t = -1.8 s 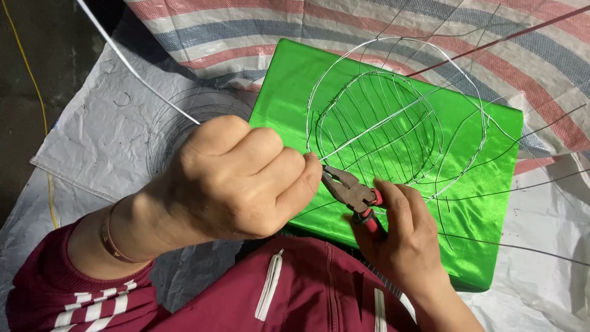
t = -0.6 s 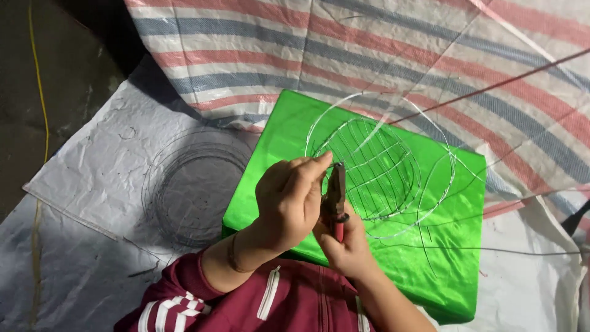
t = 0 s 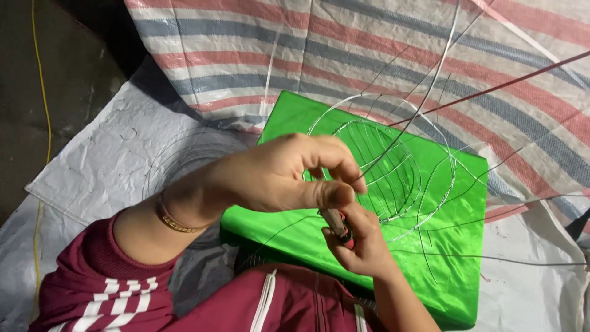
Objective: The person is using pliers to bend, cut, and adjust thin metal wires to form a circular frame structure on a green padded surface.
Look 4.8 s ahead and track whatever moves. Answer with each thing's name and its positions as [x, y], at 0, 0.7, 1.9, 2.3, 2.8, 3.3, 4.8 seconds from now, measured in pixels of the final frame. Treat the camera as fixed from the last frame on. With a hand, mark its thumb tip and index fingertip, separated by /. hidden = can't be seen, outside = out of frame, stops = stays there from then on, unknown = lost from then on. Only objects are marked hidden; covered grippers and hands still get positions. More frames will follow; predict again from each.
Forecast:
red-handled pliers: [339, 228] [341, 231] [328, 260] [312, 243] [342, 241] [325, 240] [337, 241]
long silver wire strand: [354, 183] [314, 218] [319, 211] [295, 188] [306, 194] [309, 194] [313, 197]
left hand: [341, 202]/[354, 196] [304, 208]/[280, 240] [327, 216]/[303, 204] [295, 190]/[282, 189] [306, 194]/[290, 193] [309, 192]/[291, 194] [317, 197]/[286, 191]
right hand: [329, 233]/[324, 213] [333, 234]/[330, 216] [343, 285]/[323, 301] [337, 272]/[309, 245] [355, 269]/[333, 254] [343, 266]/[321, 258] [363, 266]/[332, 261]

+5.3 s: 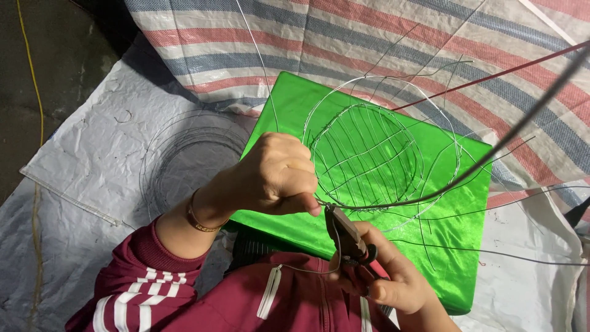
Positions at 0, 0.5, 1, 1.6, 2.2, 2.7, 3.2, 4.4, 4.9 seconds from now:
long silver wire strand: [323, 203] [323, 206] [326, 208] [328, 208] [329, 207] [337, 209] [326, 202] [325, 209] [329, 213]
left hand: [325, 206]/[281, 190] [327, 204]/[290, 195] [329, 208]/[288, 194] [334, 211]/[292, 196] [332, 207]/[292, 194] [338, 208]/[298, 196] [332, 202]/[294, 193] [332, 208]/[294, 198] [333, 215]/[292, 198]
right hand: [377, 292]/[338, 235] [383, 324]/[320, 247] [368, 289]/[352, 265] [357, 280]/[348, 260] [365, 279]/[336, 246] [368, 285]/[336, 248] [364, 288]/[346, 264] [364, 287]/[343, 264] [343, 299]/[327, 274]

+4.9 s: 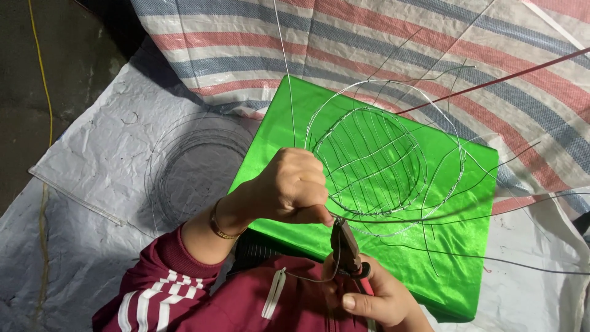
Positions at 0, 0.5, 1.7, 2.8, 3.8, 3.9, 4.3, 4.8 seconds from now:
red-handled pliers: [351, 260] [350, 262] [344, 181] [359, 214] [345, 218] [345, 218] [347, 218] [342, 215]
long silver wire strand: [333, 217] [335, 215] [326, 146] [334, 157] [336, 164] stops
left hand: [337, 220]/[295, 202] [338, 221]/[294, 195] [327, 149]/[316, 159] [324, 168]/[332, 152] [327, 176]/[336, 159] [327, 176]/[336, 161] [328, 178]/[336, 165] [326, 178]/[334, 166]
right hand: [345, 304]/[330, 278] [334, 298]/[337, 289] [327, 210]/[332, 199] [363, 255]/[330, 215] [357, 260]/[341, 226] [358, 260]/[340, 225] [361, 259]/[339, 225] [357, 248]/[334, 217]

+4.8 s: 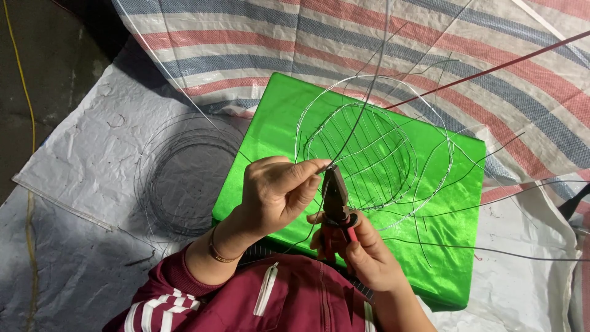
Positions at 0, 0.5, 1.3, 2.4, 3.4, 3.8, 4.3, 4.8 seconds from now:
red-handled pliers: [336, 212] [345, 222] [353, 182] [417, 242] [385, 219] [380, 219] stops
long silver wire strand: [330, 165] [327, 178] [310, 159] [344, 180] [345, 180] [347, 183] stops
left hand: [320, 176]/[327, 164] [320, 181]/[324, 172] [291, 155]/[295, 158] [343, 178]/[342, 174] [345, 172]/[340, 167] [342, 171]/[341, 168] [334, 168]/[339, 171] [342, 173]/[339, 172]
right hand: [353, 244]/[329, 214] [332, 255]/[326, 236] [367, 198]/[378, 176] [397, 294]/[374, 276] [376, 261]/[387, 250] [369, 258]/[373, 239] [369, 256]/[392, 244] [371, 262]/[382, 248]

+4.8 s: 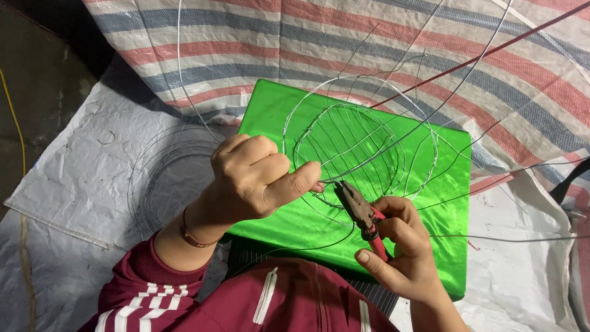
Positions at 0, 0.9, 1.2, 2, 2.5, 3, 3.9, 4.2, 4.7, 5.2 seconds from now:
red-handled pliers: [363, 217] [358, 200] [367, 196] [355, 200] [364, 202] [384, 221] [352, 196] [349, 195] [349, 197] [341, 230]
long silver wire strand: [324, 181] [323, 169] [337, 168] [339, 162] [328, 172] [328, 166] [330, 175] [331, 174] [329, 174] [337, 219]
left hand: [318, 168]/[315, 168] [300, 151]/[305, 155] [304, 149]/[314, 154] [314, 156]/[324, 152] [301, 179]/[266, 203] [297, 135]/[287, 150] [298, 145]/[292, 157] [299, 142]/[291, 158] [306, 149]/[307, 156] [329, 179]/[327, 192]
right hand: [359, 256]/[369, 242] [367, 230]/[369, 199] [375, 213]/[383, 191] [340, 234]/[338, 213] [387, 207]/[397, 193] [383, 247]/[417, 223] [340, 217]/[360, 207] [337, 218]/[357, 209] [345, 200]/[353, 180] [323, 250]/[317, 239]

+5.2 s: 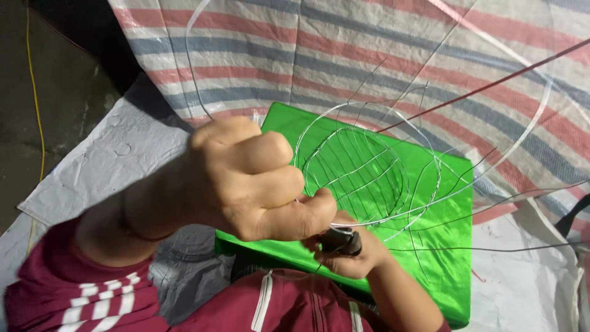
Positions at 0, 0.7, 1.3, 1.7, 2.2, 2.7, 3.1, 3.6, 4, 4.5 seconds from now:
red-handled pliers: [339, 241] [327, 225] [345, 226] [332, 190] [323, 228] [321, 225] [320, 226] [320, 227] [318, 230] [317, 231]
long silver wire strand: [335, 225] [333, 174] [294, 191] [285, 146] [305, 179] [312, 186] stops
left hand: [326, 181]/[324, 193] [323, 163]/[331, 163] [273, 145]/[282, 161] [269, 128]/[258, 129] [277, 143]/[287, 155] [290, 155]/[297, 165] [290, 149]/[299, 160] [288, 142]/[296, 153] [279, 143]/[295, 155] [280, 143]/[292, 154]
right hand: [321, 260]/[316, 249] [298, 282]/[295, 251] [365, 243]/[353, 212] [353, 205]/[357, 185] [314, 254]/[324, 238] [305, 251]/[315, 229] [305, 253]/[315, 232] [302, 253]/[317, 236] [305, 259]/[314, 240] [304, 259]/[314, 240]

